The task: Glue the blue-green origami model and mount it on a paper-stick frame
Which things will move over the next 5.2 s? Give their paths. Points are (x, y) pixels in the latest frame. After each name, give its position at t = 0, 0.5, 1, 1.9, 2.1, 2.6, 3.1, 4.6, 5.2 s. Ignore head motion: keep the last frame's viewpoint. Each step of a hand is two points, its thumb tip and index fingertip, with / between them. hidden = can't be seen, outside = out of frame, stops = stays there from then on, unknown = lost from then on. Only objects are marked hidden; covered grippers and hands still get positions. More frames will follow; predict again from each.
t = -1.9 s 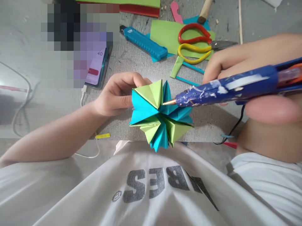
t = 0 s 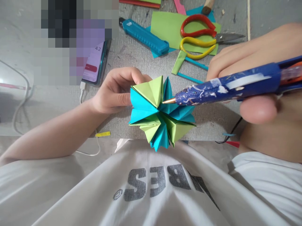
blue-green origami model: (162, 113) (162, 113) (162, 115) (159, 118) (160, 120) (165, 139) (170, 139) (170, 141) (164, 130)
blue hot glue gun: (248, 83) (244, 82) hidden (256, 71) (269, 67) stops
left hand: (146, 100)/(141, 99) (147, 100)/(138, 99) (141, 101)/(141, 96) (142, 100)/(141, 93) (135, 105)/(140, 96) (151, 118)/(141, 115) (153, 128)/(152, 121) (162, 130)/(156, 139) (152, 116)/(144, 119)

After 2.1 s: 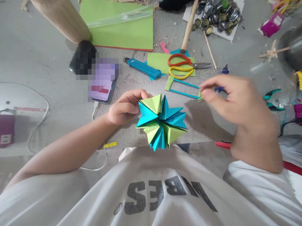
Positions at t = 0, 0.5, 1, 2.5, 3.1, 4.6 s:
blue-green origami model: (161, 122) (166, 137) (170, 135) (170, 136) (165, 129) (165, 136)
left hand: (143, 112)/(144, 107) (154, 120)/(146, 120) (157, 127)/(155, 124) (163, 128)/(159, 137) (155, 119)/(148, 123) (161, 129)/(163, 121)
right hand: (201, 92)/(196, 91) (174, 135)/(175, 129) (170, 133)/(177, 129) (169, 130)/(170, 129) (173, 124)/(172, 115) (171, 133)/(176, 126)

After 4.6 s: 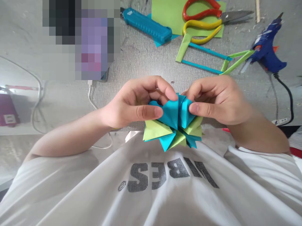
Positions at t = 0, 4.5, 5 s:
blue-green origami model: (175, 122) (167, 119) (173, 115)
left hand: (171, 113)/(174, 103) (164, 91)/(167, 83) (165, 76)/(159, 74)

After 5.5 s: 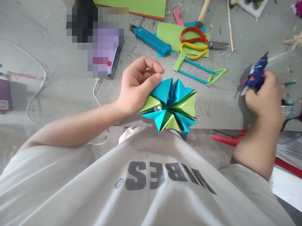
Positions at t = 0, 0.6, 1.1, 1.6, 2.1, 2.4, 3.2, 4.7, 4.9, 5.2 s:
blue-green origami model: (170, 106) (172, 100) (179, 102) (176, 104) (175, 101) (174, 106) (173, 120) (174, 99) (175, 103) (177, 100)
blue hot glue gun: (256, 75) (247, 80) stops
left hand: (164, 70)/(160, 74) (156, 63)/(154, 70) (161, 106)/(162, 78) (169, 117)/(172, 86) (169, 115)/(171, 85) (167, 113)/(169, 90) (167, 127)/(175, 100) (153, 117)/(175, 84) (156, 117)/(174, 94) (162, 122)/(177, 86)
right hand: (261, 74)/(262, 75) (165, 123)/(210, 120) (173, 124)/(205, 95) (167, 121)/(184, 101) (173, 134)/(194, 85) (174, 127)/(187, 90) (166, 124)/(177, 108) (171, 115)/(184, 86) (172, 113)/(190, 84) (175, 109)/(194, 83)

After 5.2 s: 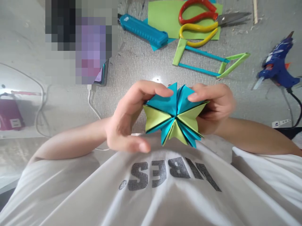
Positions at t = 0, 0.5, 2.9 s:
blue-green origami model: (175, 116) (173, 119) (183, 117)
left hand: (157, 145)/(173, 97) (164, 130)/(172, 97) (139, 123)/(145, 83)
right hand: (176, 119)/(194, 98) (175, 119)/(186, 106) (182, 125)/(207, 93)

